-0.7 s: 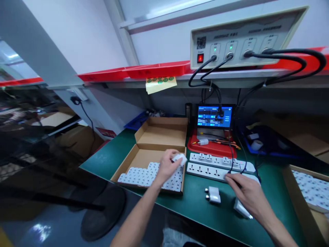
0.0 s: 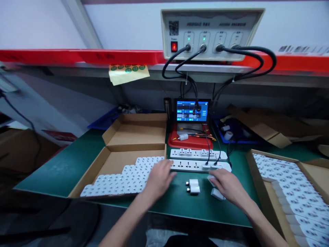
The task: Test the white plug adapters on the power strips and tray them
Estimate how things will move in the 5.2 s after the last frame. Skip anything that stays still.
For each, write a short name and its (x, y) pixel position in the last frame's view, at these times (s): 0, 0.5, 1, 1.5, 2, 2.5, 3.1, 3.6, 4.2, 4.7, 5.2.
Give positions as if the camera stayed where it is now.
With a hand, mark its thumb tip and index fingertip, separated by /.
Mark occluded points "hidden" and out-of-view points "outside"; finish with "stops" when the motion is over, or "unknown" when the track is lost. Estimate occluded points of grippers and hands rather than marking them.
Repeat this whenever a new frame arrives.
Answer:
white plug adapter: (195, 189) (197, 194) (180, 163) (181, 164) stops
white plug adapter: (211, 180) (189, 162) (187, 165) (189, 166) stops
white plug adapter: (217, 194) (217, 194) (217, 194) (217, 194) (217, 194) (217, 194) (217, 194) (217, 194) (217, 194) (213, 191) (219, 166)
white plug adapter: (206, 167) (206, 167) (206, 167) (206, 167) hidden hidden hidden (209, 165) (166, 162) hidden hidden
white plug adapter: (215, 167) (215, 167) (215, 167) (215, 167) hidden hidden hidden (224, 161) (171, 163) hidden hidden
thin black test cable: (209, 148) (209, 148) (209, 148) (209, 148) (191, 144) (183, 145) stops
thin black test cable: (220, 148) (220, 148) (220, 148) (221, 149) (214, 147) (198, 146) stops
left hand: (174, 172)/(173, 162) (195, 195)/(197, 194) (178, 164)/(182, 160) (198, 165)/(199, 160) (192, 159)/(192, 162) (181, 160)/(181, 163) (185, 160)/(184, 159) (205, 168)/(209, 164) (169, 164)/(166, 155) (122, 160)/(121, 168) (194, 185)/(197, 179)
right hand: (211, 177)/(208, 174) (197, 166)/(189, 163) (196, 168)/(188, 163) (220, 164)/(219, 166) (207, 164)/(207, 167) (192, 161)/(191, 163) (205, 164)/(203, 158) (225, 163)/(221, 158) (206, 174)/(203, 164) (213, 187)/(210, 188) (220, 169)/(215, 162)

